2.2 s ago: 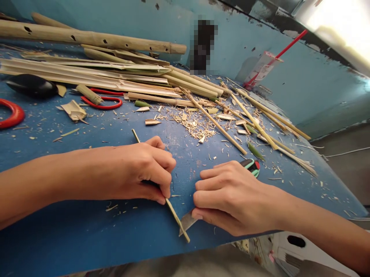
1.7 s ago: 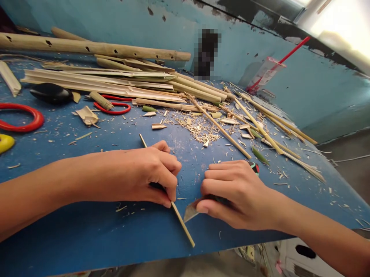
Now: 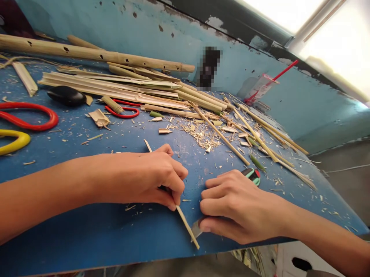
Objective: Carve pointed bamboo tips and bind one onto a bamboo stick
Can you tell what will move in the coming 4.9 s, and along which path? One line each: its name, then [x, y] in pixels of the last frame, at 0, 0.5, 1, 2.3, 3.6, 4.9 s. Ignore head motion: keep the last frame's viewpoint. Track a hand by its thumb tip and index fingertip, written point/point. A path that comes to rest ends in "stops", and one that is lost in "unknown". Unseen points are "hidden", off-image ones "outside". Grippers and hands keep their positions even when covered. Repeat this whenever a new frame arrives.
thin green bamboo strip: [173, 198] [173, 196] [175, 194] [174, 194] [175, 196] [194, 161]
green and black utility knife: [228, 202] [230, 203] [220, 195] [226, 197] [229, 205] [291, 137]
left hand: [172, 202]/[171, 214] [173, 206]/[171, 213] [176, 205]/[175, 212] [176, 203]/[175, 209] [175, 205]/[170, 212] [238, 109]/[227, 139]
right hand: [198, 228]/[223, 223] [207, 225]/[227, 221] [195, 207]/[211, 210] [200, 207]/[214, 209] [200, 227]/[224, 229] [287, 138]/[261, 135]

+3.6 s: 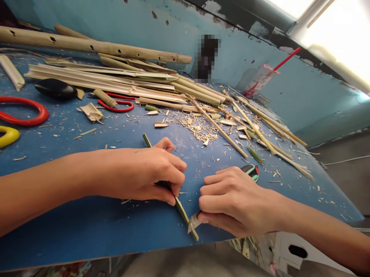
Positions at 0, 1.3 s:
thin green bamboo strip: [171, 189] [184, 150]
green and black utility knife: [225, 197] [288, 124]
left hand: [172, 198]/[166, 204] [232, 93]/[221, 128]
right hand: [196, 219]/[220, 220] [284, 125]/[257, 124]

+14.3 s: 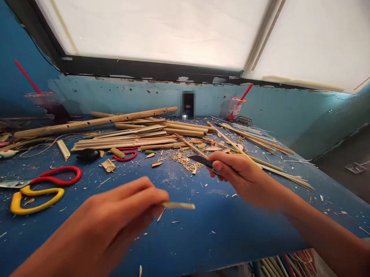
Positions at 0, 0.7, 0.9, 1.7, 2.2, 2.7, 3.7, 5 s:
thin green bamboo strip: [156, 205] [162, 194] [164, 194] [165, 198] [165, 200] [164, 201] [160, 205] [159, 206]
green and black utility knife: [219, 168] [209, 192] [206, 192] [203, 196] [208, 201] [230, 210] [198, 201] [202, 211]
left hand: [163, 218]/[170, 210] [174, 204]/[171, 211] [173, 205]/[170, 212] [173, 207]/[173, 218] [171, 209]/[169, 219] [171, 213]/[167, 218] [163, 218]/[163, 219] [164, 222]/[161, 228]
right hand: [212, 164]/[212, 176] [187, 201]/[198, 202] [185, 199]/[194, 203] [182, 209]/[192, 213] [189, 216]/[201, 219] [206, 235]/[221, 239] [177, 212]/[191, 215] [182, 228]/[193, 230]

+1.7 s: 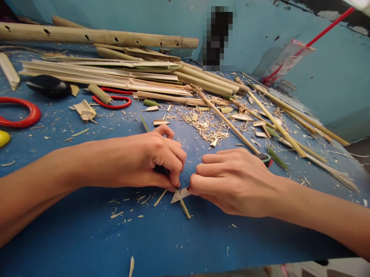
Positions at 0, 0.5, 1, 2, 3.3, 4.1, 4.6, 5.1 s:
thin green bamboo strip: [167, 171] [167, 174] [165, 174] [159, 178] [158, 180] [154, 181] [128, 155] [105, 132]
green and black utility knife: [224, 178] [232, 186] [264, 204] [221, 187] [221, 197] [228, 156] [247, 154] [247, 154]
scissors with red and yellow handles: [10, 122] [10, 122] [10, 122] [10, 122] [10, 122] [10, 122] outside hidden
left hand: [178, 184]/[178, 199] [175, 186]/[172, 200] [174, 190]/[169, 198] [162, 195]/[162, 198] [164, 200]/[159, 209] [167, 202]/[160, 210] unknown
right hand: [191, 189]/[204, 195] [201, 200]/[217, 206] [222, 228]/[241, 235] [186, 196]/[204, 199] [190, 213]/[204, 217] [208, 130]/[220, 143] outside unknown

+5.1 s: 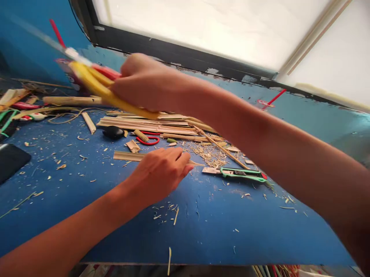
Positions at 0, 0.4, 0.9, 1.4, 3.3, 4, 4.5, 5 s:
thin green bamboo strip: [156, 159] [196, 160] [219, 154] [210, 156] [175, 147] [191, 167] [178, 173] [179, 179]
green and black utility knife: [237, 174] [237, 174] [237, 174] [237, 174] [237, 174] [238, 172] [235, 177] [232, 182]
scissors with red and yellow handles: [90, 73] [253, 164] [234, 181] [225, 188] [71, 149] stops
left hand: [190, 164]/[183, 168] [215, 151]/[202, 171] [246, 147]/[225, 167] [240, 153]/[221, 169] [194, 142]/[190, 151] [200, 156]/[206, 170] [194, 187]/[196, 195] [192, 198]/[198, 207]
right hand: [102, 91]/[125, 98] [267, 172]/[240, 164] [266, 196]/[232, 171] [236, 190]/[241, 184] [190, 179]/[192, 181] [230, 176]/[226, 174] [226, 182]/[220, 185] [212, 194]/[214, 199]

